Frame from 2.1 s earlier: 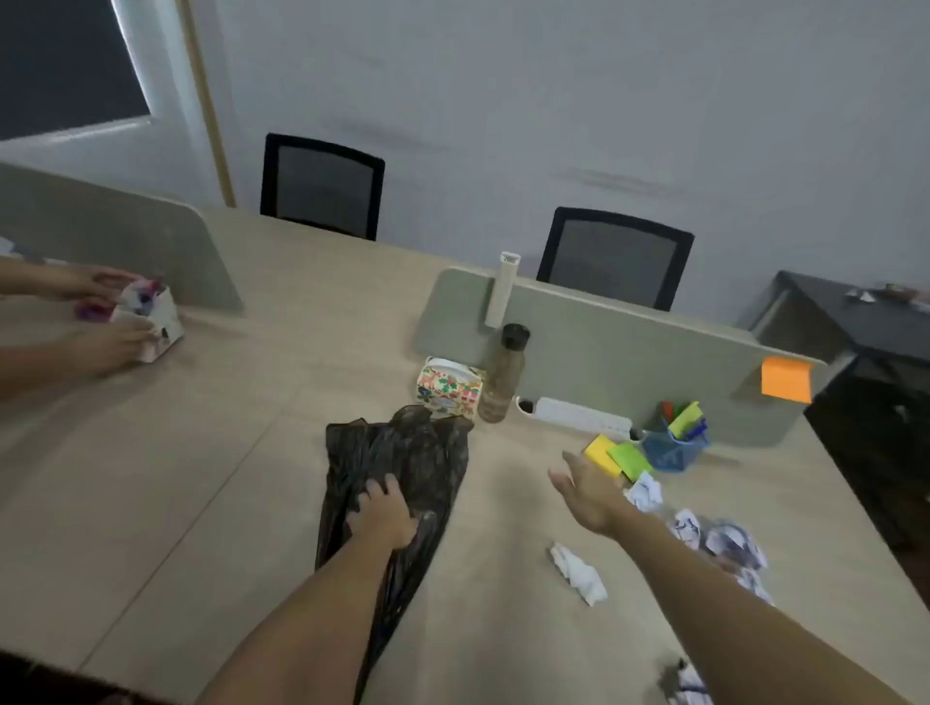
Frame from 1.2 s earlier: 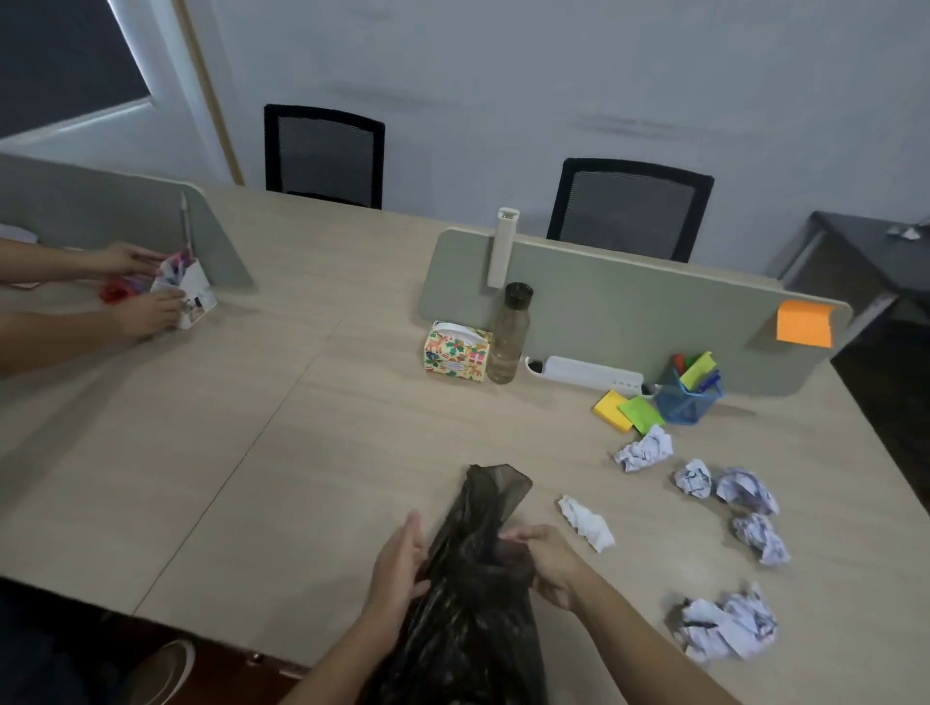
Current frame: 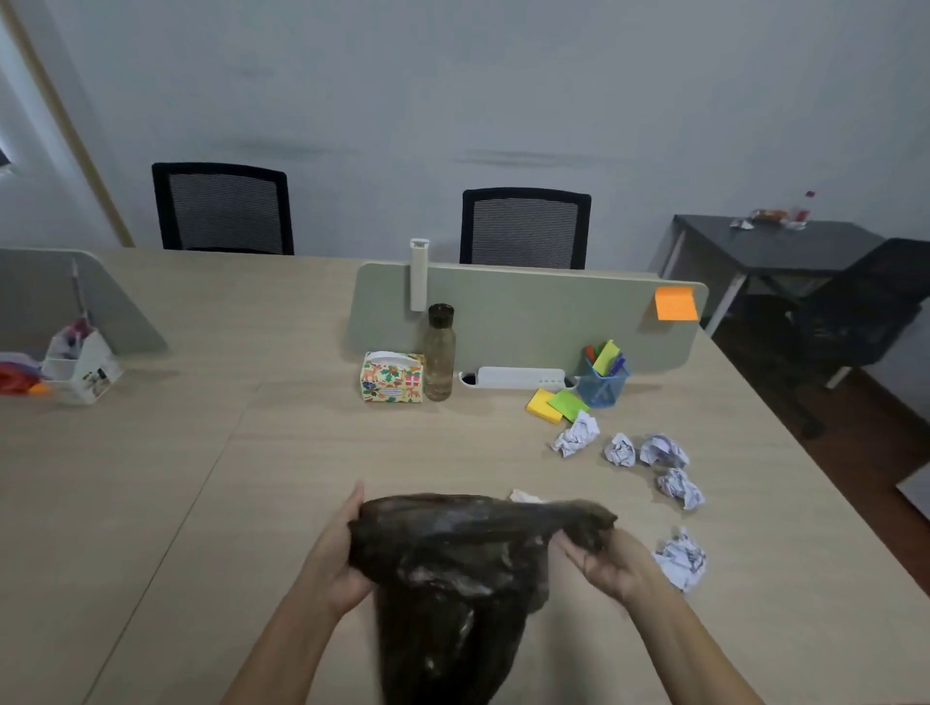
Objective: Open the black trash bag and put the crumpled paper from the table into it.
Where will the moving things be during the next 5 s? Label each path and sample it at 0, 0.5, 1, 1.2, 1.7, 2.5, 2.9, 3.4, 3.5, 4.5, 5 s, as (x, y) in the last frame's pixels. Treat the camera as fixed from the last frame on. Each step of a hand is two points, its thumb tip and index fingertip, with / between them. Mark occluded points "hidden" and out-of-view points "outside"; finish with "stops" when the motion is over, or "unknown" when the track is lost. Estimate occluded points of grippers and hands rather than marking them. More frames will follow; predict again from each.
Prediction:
black trash bag: (458, 574) (460, 559) (468, 553) (458, 585) (481, 553) (563, 569) (577, 569) (550, 553) (554, 541) (554, 515) (560, 517)
large crumpled paper: (680, 560) (680, 560) (680, 560) (680, 560) (680, 560) (667, 536) (550, 555) (588, 536) (592, 530) (592, 501) hidden
crumpled paper ball: (575, 435) (575, 435) (575, 435) (575, 435) (575, 435) (575, 435) (575, 435) (575, 435) (575, 435) (643, 440) (520, 491)
left hand: (382, 487)/(425, 509) (329, 495)/(354, 493) (363, 515)/(401, 526) (363, 464)/(407, 466) (374, 435)/(460, 430) (485, 459)/(499, 481) (524, 457)/(516, 476) (459, 447)/(510, 468) (472, 434)/(517, 466) (483, 445)/(495, 469) (510, 403)/(565, 429)
right hand: (587, 530)/(569, 518) (570, 556)/(558, 553) (597, 506)/(604, 501) (618, 573)/(612, 554) (529, 619)/(493, 571) (641, 544)/(646, 543) (524, 572)/(508, 560) (532, 521)/(524, 502) (546, 492)/(535, 486) (641, 404)/(637, 428) (517, 464)/(512, 487)

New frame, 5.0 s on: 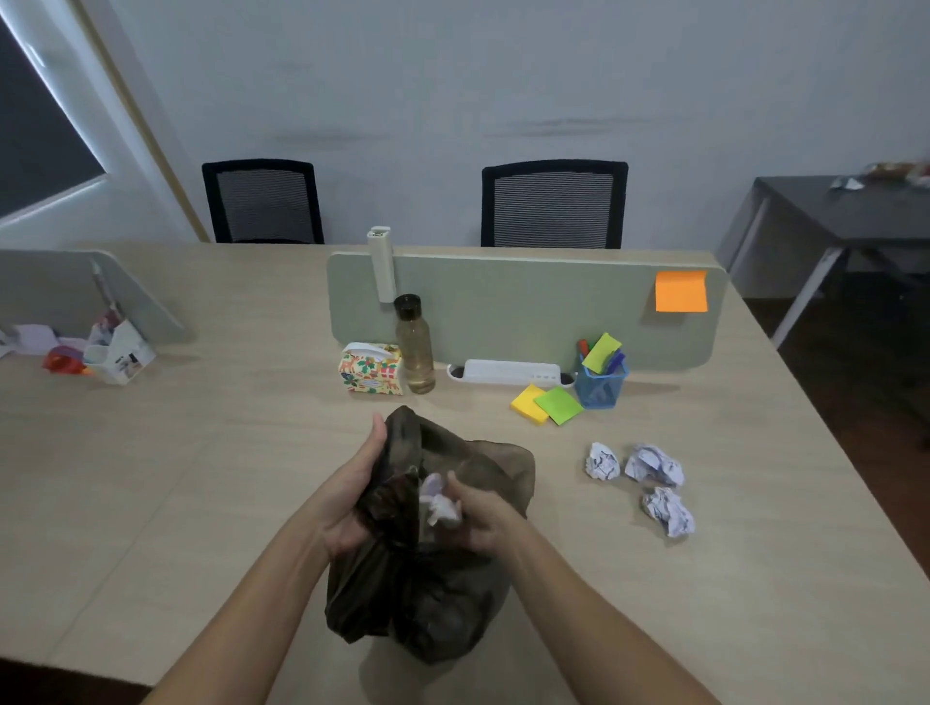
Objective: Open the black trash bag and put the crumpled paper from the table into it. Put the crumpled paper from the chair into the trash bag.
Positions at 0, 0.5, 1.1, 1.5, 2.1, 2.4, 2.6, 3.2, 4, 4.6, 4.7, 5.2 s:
black trash bag: (421, 545) (479, 525) (452, 538) (458, 531) (441, 527) (430, 546) (419, 549) (402, 588) outside outside outside outside
crumpled paper ball: (437, 503) (473, 509) (442, 524) (457, 514) hidden hidden hidden hidden hidden hidden hidden hidden
crumpled paper ball: (602, 462) (602, 462) (602, 462) (523, 489) hidden hidden hidden hidden hidden hidden hidden hidden
crumpled paper ball: (654, 465) (654, 465) (627, 466) (553, 479) hidden hidden hidden hidden hidden hidden hidden hidden
crumpled paper ball: (668, 512) (667, 504) (641, 517) (536, 518) hidden hidden hidden hidden hidden hidden hidden hidden
left hand: (388, 413)/(448, 446) (436, 424)/(490, 441) (399, 445)/(464, 472) (413, 425)/(465, 447) (378, 445)/(435, 457) (365, 429)/(429, 457) (345, 423)/(413, 455) (344, 414)/(422, 462) outside outside outside outside
right hand: (434, 474)/(427, 498) (635, 530)/(647, 511) (622, 493)/(634, 475) (529, 501)/(513, 490) (569, 495)/(558, 488) (452, 491)/(457, 452) (484, 550)/(477, 529) outside outside unknown

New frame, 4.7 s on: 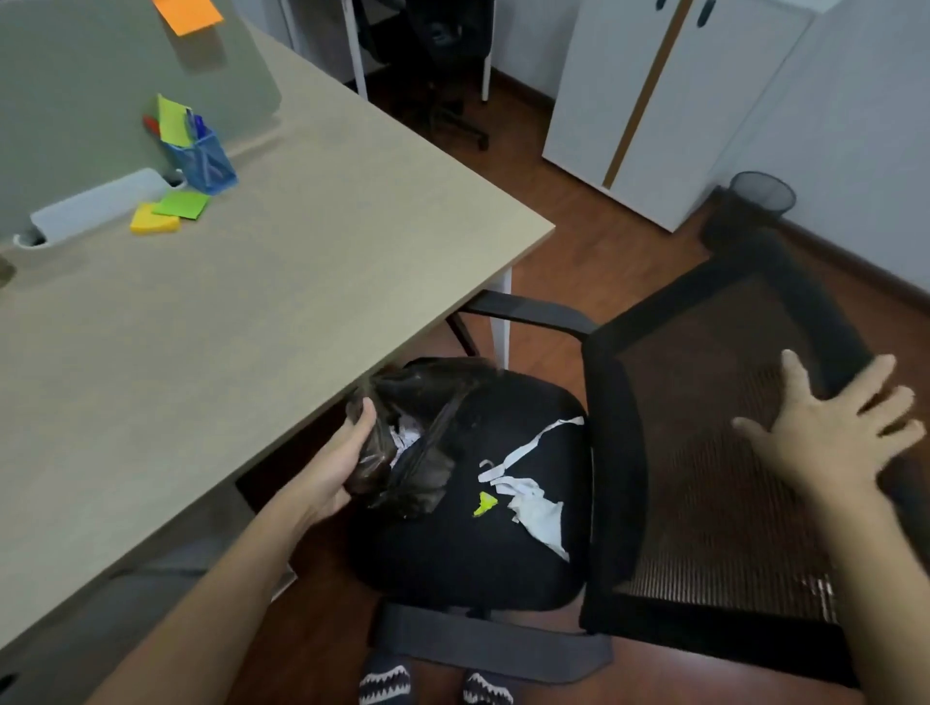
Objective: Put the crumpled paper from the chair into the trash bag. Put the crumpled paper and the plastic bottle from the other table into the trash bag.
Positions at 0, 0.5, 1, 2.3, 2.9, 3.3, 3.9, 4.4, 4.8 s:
black trash bag: (414, 433) (406, 443) (404, 445) (342, 480) (319, 430) (274, 296) (137, 250) outside (616, 34)
black mesh office chair: (639, 480) (610, 460) (610, 460) (610, 460) (579, 462) (473, 447) (380, 430) (534, 261) hidden
torn white paper with yellow scrap: (530, 503) (530, 503) (506, 492) (342, 488) hidden hidden hidden hidden hidden
left hand: (374, 399)/(393, 398) (357, 419)/(384, 421) (356, 422)/(382, 428) (138, 240)/(304, 308) (88, 98)/(257, 162) outside/(128, 28) outside outside outside
right hand: (734, 415)/(792, 352) (469, 522)/(505, 446) (511, 490)/(502, 495) (793, 435)/(758, 423) (738, 446)/(783, 396) (567, 419)/(623, 380) (435, 311)/(511, 260) outside/(613, 32) (660, 31)/(655, 72)

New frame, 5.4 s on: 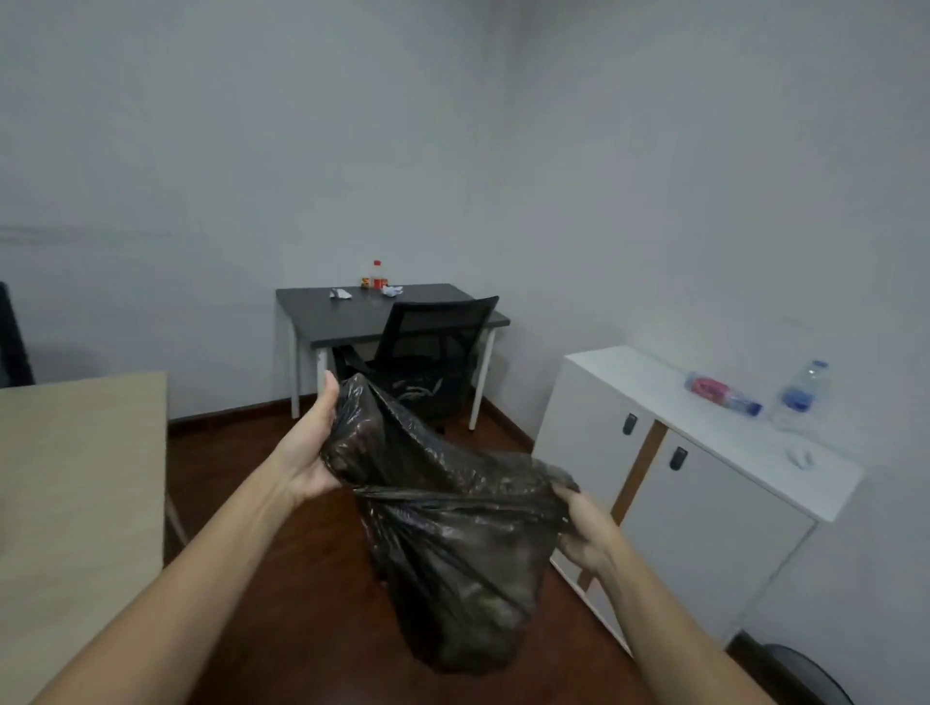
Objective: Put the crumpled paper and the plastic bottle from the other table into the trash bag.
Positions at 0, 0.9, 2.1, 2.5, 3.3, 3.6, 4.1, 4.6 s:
black trash bag: (450, 523) (332, 322) (309, 254) (313, 260) (312, 261) (309, 260) (306, 245) (310, 258)
plastic bottle with red cap: (378, 276) (378, 276) (378, 276) (373, 285) (322, 302) (324, 299) (327, 283) (336, 292)
small white paper scrap: (340, 294) (340, 294) (340, 294) (340, 294) (340, 294) (340, 294) (329, 296) (377, 302)
left hand: (335, 370)/(398, 402) (268, 255)/(285, 276) (286, 221)/(309, 230) (294, 226)/(312, 230) (300, 228)/(316, 241) (287, 227)/(306, 241) (293, 221)/(307, 236) (290, 234)/(309, 249)
right hand: (546, 484)/(531, 485) (377, 293)/(371, 302) (315, 257)/(318, 258) (354, 261)/(352, 258) (324, 262)/(327, 263) (348, 262)/(347, 262) (328, 291)/(328, 289) (370, 294)/(374, 300)

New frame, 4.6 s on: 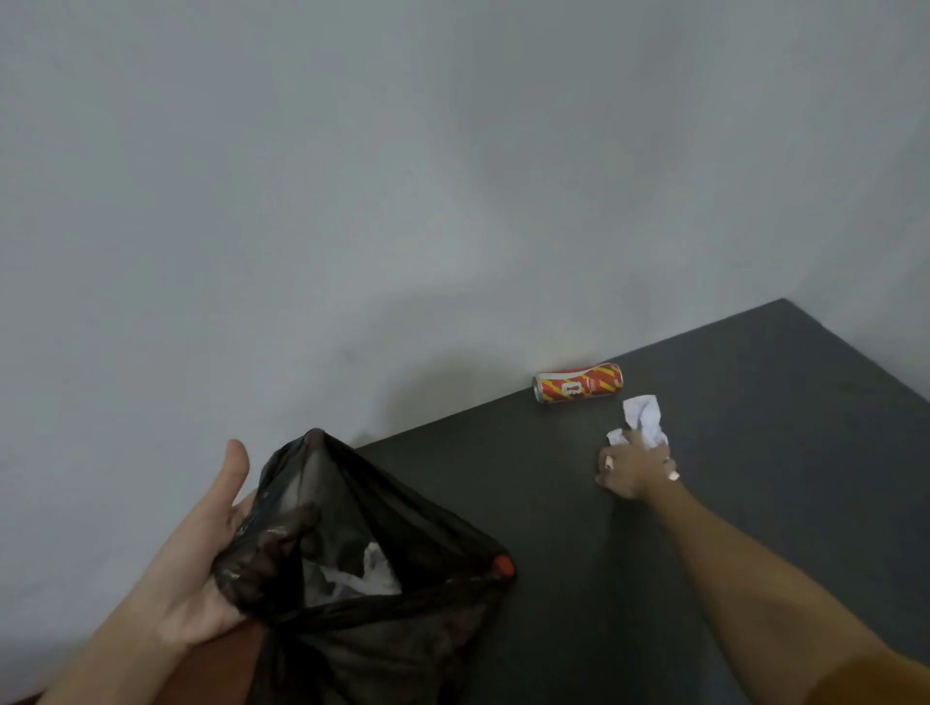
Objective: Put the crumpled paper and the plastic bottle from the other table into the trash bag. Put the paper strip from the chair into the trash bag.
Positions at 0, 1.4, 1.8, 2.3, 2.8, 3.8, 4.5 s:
black trash bag: (363, 581) (294, 630) (335, 592) (393, 539) (374, 486) outside hidden
plastic bottle with red cap: (491, 568) (425, 549) (491, 504) (480, 488) (469, 471) (476, 698) outside
red and yellow can: (578, 384) (578, 384) (578, 384) (578, 384) (573, 407) outside hidden
left hand: (260, 455)/(361, 478) (101, 506)/(283, 520) (110, 500)/(224, 528) (205, 449)/(326, 458) (264, 402)/(369, 408) (16, 610)/(199, 618) unknown
right hand: (595, 475)/(603, 468) (434, 520)/(432, 524) (494, 426)/(502, 446) (545, 440)/(550, 447) (577, 420)/(568, 385) outside outside

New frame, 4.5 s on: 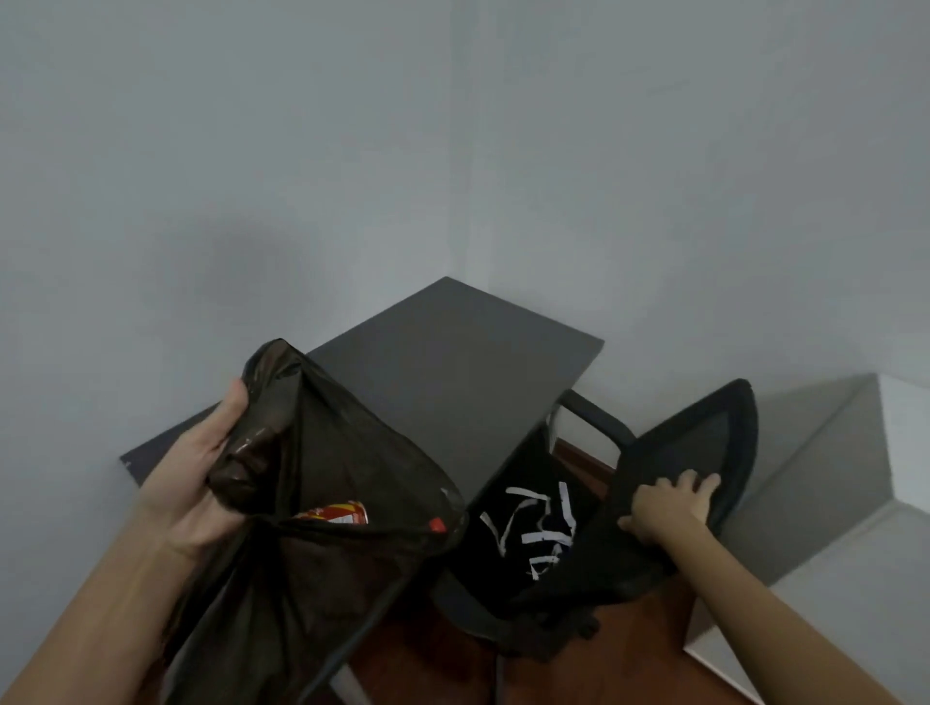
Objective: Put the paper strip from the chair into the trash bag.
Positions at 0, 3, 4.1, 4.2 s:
black trash bag: (312, 538) (582, 529) (675, 560) (714, 570)
plastic bottle with red cap: (429, 526) (631, 522) (809, 567) (843, 569)
red and yellow can: (334, 515) (600, 517) (714, 543) (752, 554)
black mesh office chair: (610, 523) (797, 586) stops
white paper strips: (538, 529) (694, 572) (706, 529) (727, 529)
left hand: (274, 382)/(354, 380) (546, 457)/(565, 472) (656, 392)/(721, 407) (667, 400)/(744, 403)
right hand: (618, 519)/(643, 499) (688, 553)/(678, 561) (810, 482)/(806, 496) outside

